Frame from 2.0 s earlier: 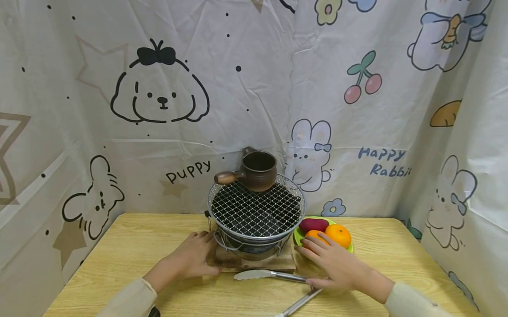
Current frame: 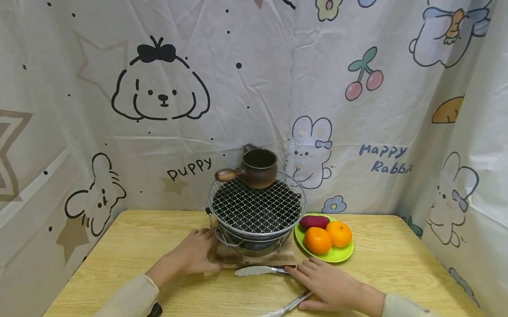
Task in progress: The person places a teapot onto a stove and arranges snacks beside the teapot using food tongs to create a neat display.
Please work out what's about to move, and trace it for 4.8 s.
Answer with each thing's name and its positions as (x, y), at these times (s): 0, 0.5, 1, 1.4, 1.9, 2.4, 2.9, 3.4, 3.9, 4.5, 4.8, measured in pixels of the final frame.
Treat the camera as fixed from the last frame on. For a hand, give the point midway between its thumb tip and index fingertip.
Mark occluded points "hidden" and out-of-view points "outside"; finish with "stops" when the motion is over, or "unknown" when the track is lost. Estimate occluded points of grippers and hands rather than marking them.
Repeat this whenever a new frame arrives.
metal food tongs: (295, 276) (296, 275) (295, 276) (294, 276) (294, 276) (294, 276) (297, 275) (301, 271) (314, 235) (329, 191) (337, 181)
right hand: (290, 282) (288, 283) (286, 285) (283, 286) (281, 286) (283, 285) (288, 283) (294, 272) (310, 236) (326, 194) (334, 183)

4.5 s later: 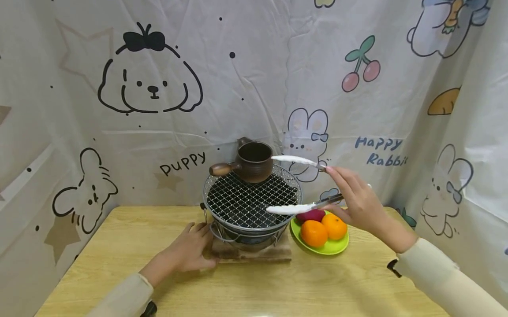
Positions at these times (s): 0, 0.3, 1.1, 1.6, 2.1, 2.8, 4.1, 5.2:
metal food tongs: (325, 186) (334, 175) (345, 183) (354, 189) (356, 201) (353, 213) (348, 223) (344, 225)
right hand: (322, 188) (331, 177) (342, 185) (350, 190) (353, 201) (348, 212) (345, 220) (342, 223)

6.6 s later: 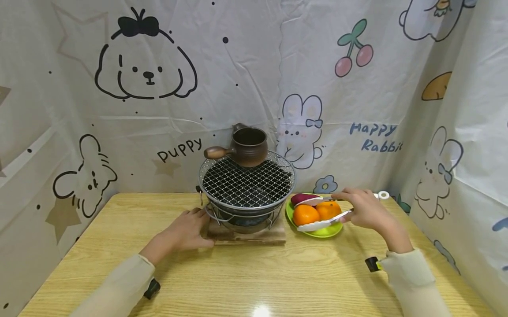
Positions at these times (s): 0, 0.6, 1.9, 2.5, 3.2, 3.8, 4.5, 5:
metal food tongs: (335, 209) (336, 206) (346, 191) (354, 183) (356, 173) (355, 170) (355, 170) (350, 168)
orange: (306, 216) (305, 213) (310, 191) (317, 179) (319, 163) (317, 157) (316, 156) (311, 153)
right hand: (333, 208) (334, 205) (340, 191) (348, 183) (350, 174) (350, 171) (350, 170) (346, 169)

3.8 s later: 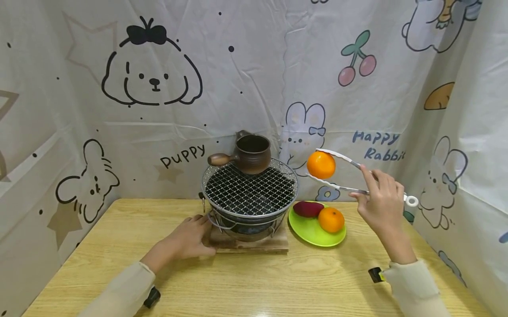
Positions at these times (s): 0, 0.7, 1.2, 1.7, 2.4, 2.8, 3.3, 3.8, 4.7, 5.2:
metal food tongs: (359, 178) (359, 177) (354, 176) (342, 171) (315, 167) (303, 166) (289, 166) (282, 171) (277, 175) (275, 176)
orange: (321, 165) (319, 163) (315, 160) (301, 159) (271, 163) (259, 167) (245, 171) (240, 178) (236, 181) (235, 182)
right hand: (354, 179) (353, 178) (350, 177) (339, 173) (312, 169) (299, 168) (285, 168) (278, 173) (273, 177) (272, 177)

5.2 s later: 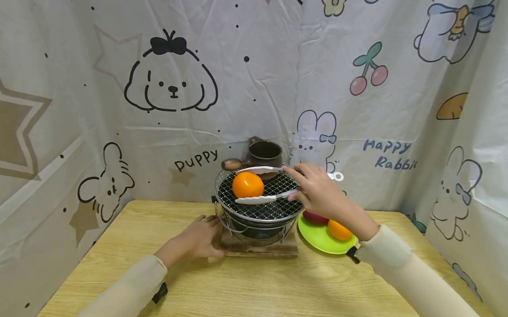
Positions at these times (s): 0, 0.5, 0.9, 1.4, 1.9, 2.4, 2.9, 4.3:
metal food tongs: (287, 181) (285, 182) (286, 183) (285, 184) (285, 185) (285, 185) (287, 184) (311, 171)
right hand: (284, 182) (283, 183) (283, 184) (282, 185) (283, 185) (283, 186) (285, 185) (309, 173)

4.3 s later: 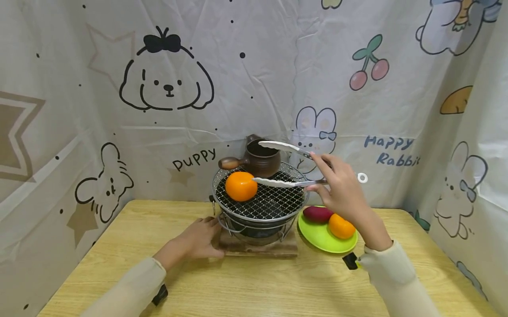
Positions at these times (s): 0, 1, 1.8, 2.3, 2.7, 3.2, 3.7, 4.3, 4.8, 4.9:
metal food tongs: (310, 170) (357, 181) (376, 191) (376, 201) (377, 203) (374, 209) (374, 212) stops
right hand: (307, 171) (351, 181) (370, 192) (369, 198) (368, 202) (366, 208) (368, 210) stops

